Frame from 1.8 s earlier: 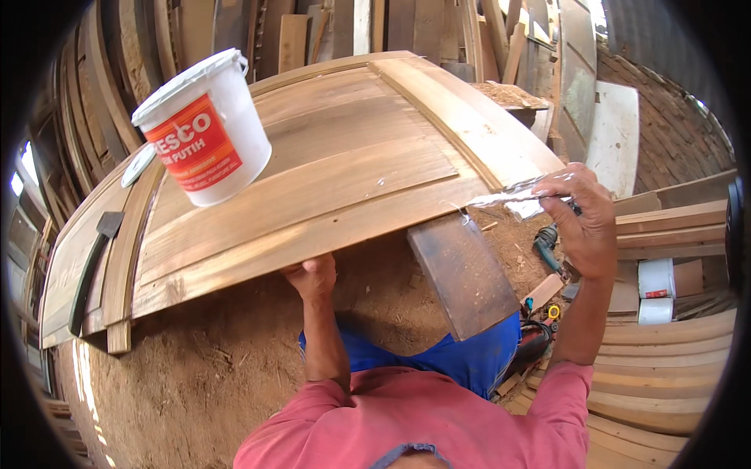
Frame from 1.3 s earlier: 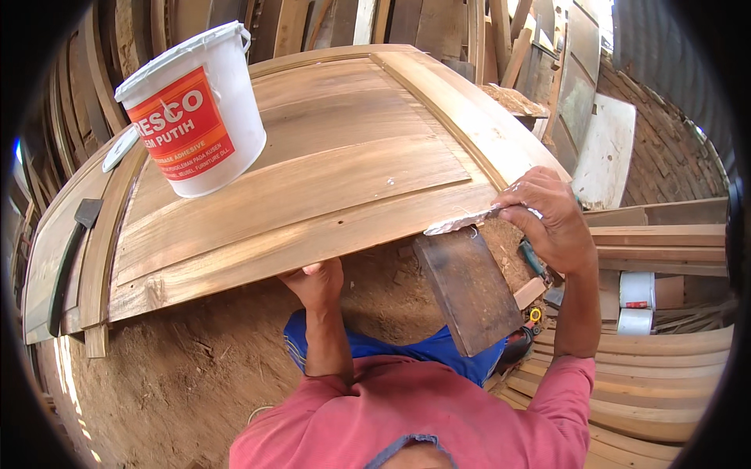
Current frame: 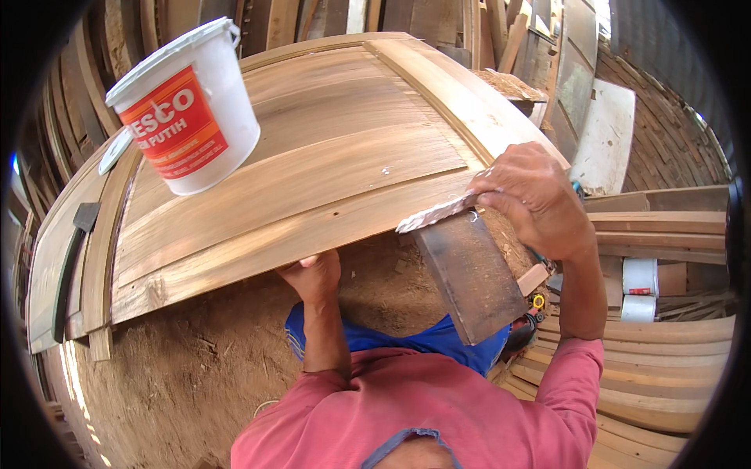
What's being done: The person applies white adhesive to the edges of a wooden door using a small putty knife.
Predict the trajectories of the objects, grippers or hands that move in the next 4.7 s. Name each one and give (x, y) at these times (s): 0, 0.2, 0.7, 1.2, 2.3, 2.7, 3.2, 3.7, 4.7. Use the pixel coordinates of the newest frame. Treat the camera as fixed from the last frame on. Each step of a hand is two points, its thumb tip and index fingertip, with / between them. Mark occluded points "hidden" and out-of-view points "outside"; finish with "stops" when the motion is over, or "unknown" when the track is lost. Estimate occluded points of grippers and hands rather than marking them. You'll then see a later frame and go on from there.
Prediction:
small glue-coated putty knife: (452, 206) (423, 214) (387, 217) (340, 220) (488, 170) (515, 233) (472, 220) (551, 232) (522, 221)
left hand: (313, 232)/(291, 220) (319, 232)/(297, 219) (215, 321)/(205, 250) (176, 312)/(170, 265) (171, 307)/(165, 267) (161, 308)/(158, 262) stops
right hand: (490, 196)/(483, 191) (458, 198)/(450, 191) (436, 199)/(422, 190) (397, 209)/(383, 200) (509, 179)/(515, 155) (513, 256)/(514, 242) (485, 237)/(475, 225) (565, 248)/(552, 240) (554, 237)/(551, 238)

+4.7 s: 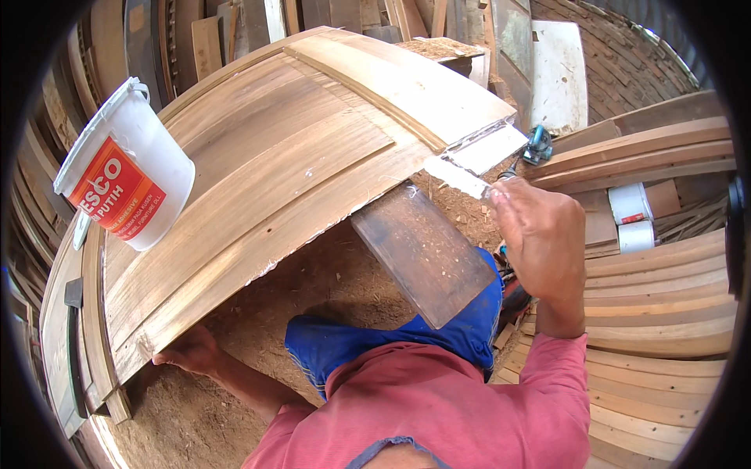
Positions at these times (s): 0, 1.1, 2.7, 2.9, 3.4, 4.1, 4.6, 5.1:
small glue-coated putty knife: (469, 183) (488, 349) (162, 344) (163, 342) (197, 343) (234, 307) (296, 270) (72, 147)
left hand: (155, 364)/(142, 318) (156, 345)/(144, 329) (288, 351)/(279, 340) (286, 350)/(280, 340) (285, 349)/(269, 331) (289, 348)/(274, 330) (293, 340)/(281, 328) (310, 324)/(304, 313)
right hand: (509, 190)/(508, 193) (504, 350)/(474, 335) (171, 355)/(169, 344) (173, 353)/(171, 342) (196, 358)/(197, 346) (232, 324)/(240, 313) (287, 286)/(296, 277) (82, 195)/(93, 134)

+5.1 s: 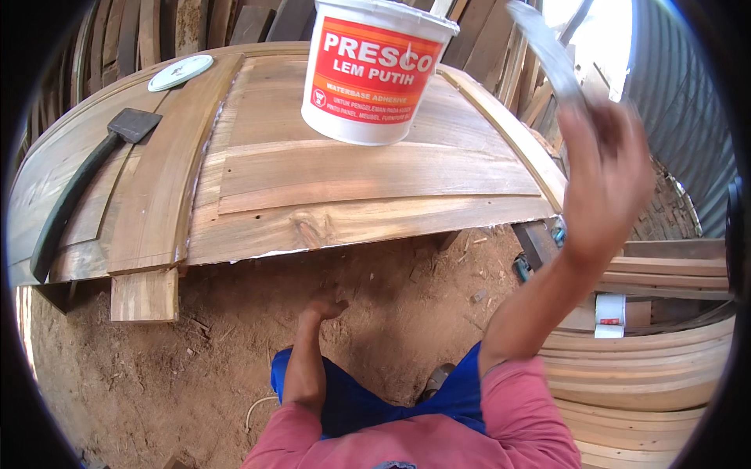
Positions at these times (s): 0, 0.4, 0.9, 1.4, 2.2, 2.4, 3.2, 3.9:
small glue-coated putty knife: (559, 70) (506, 25) outside (524, 132) (454, 244) (418, 258) (379, 249) (428, 243)
right hand: (567, 108)/(581, 99) (423, 9)/(423, 10) outside/(486, 3) (539, 166)/(541, 142) (441, 267)/(451, 257) (422, 276)/(430, 265) (390, 264)/(396, 257) (428, 261)/(435, 251)

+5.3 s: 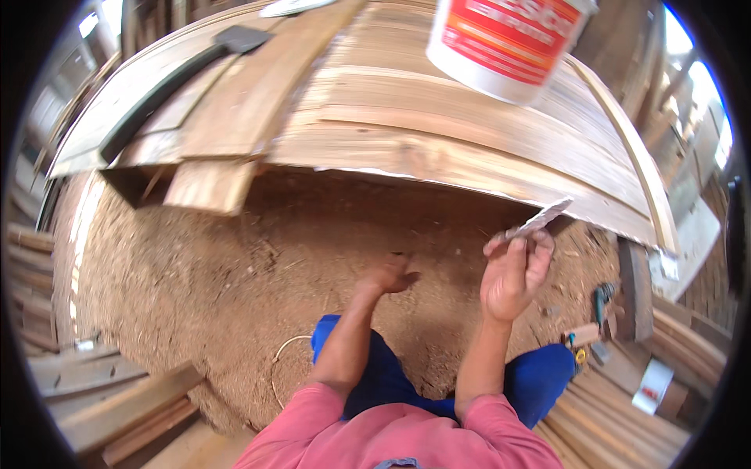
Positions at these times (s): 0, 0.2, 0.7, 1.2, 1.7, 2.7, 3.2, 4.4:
small glue-coated putty knife: (536, 222) (404, 204) (376, 203) outside outside (381, 162) (260, 177) (184, 194)
left hand: (417, 276)/(409, 254) (411, 273)/(407, 249) (402, 273)/(397, 247) (402, 268)/(397, 243) (403, 265)/(397, 244) (409, 269)/(401, 252) (401, 270)/(391, 255) (400, 264)/(391, 244)
right hand: (522, 241)/(533, 231) (411, 231)/(421, 220) (392, 233)/(398, 218) outside outside (427, 206)/(434, 171) (332, 194)/(297, 188) (224, 208)/(204, 199)

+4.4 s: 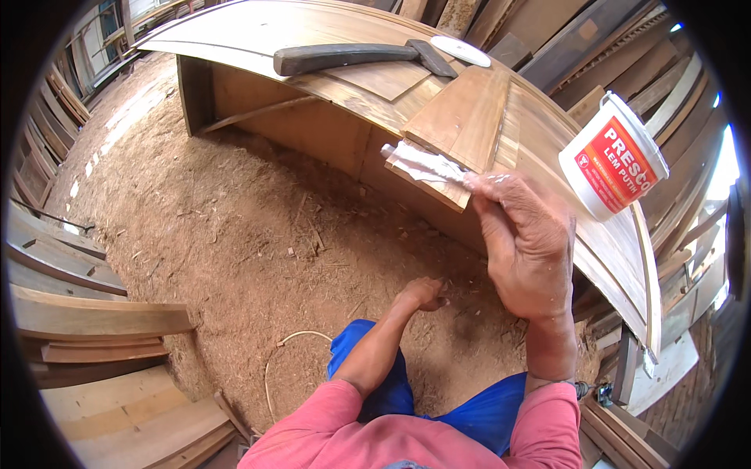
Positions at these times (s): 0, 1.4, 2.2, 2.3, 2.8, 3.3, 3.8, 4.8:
small glue-coated putty knife: (444, 169) (503, 196) (487, 200) (484, 205) (451, 192) (448, 181) (504, 218) (480, 219)
right hand: (481, 203)/(473, 188) (537, 232)/(534, 215) (514, 233)/(510, 223) (513, 243)/(509, 233) (479, 207)/(477, 199) (477, 191)/(474, 185) (530, 249)/(527, 236) (513, 248)/(506, 232)

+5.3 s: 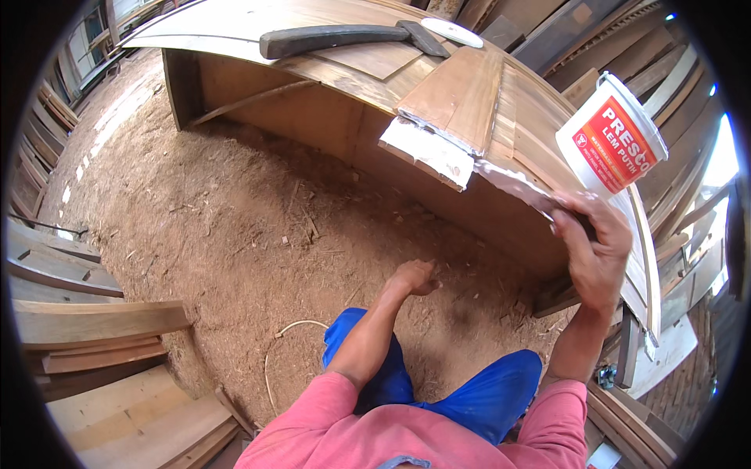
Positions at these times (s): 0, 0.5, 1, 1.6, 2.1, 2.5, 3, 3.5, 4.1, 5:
small glue-coated putty knife: (528, 193) (450, 168) (497, 225) (620, 141) (657, 111) (667, 171) (499, 154) (465, 156) (465, 143) (462, 219)
left hand: (438, 285)/(431, 266) (440, 286)/(434, 266) (436, 288)/(433, 264) (449, 289)/(447, 273) (451, 291)/(450, 276) (442, 290)/(439, 275) (452, 295)/(448, 273) (447, 295)/(442, 270) (446, 294)/(441, 269) (441, 292)/(435, 271)
right hand: (553, 212)/(552, 198) (491, 189)/(489, 184) (549, 229)/(543, 217) (629, 108)/(632, 107) (677, 128)/(671, 125) (686, 190)/(679, 182) (534, 175)/(530, 155) (495, 175)/(494, 160) (498, 163)/(496, 152) (502, 236)/(501, 217)

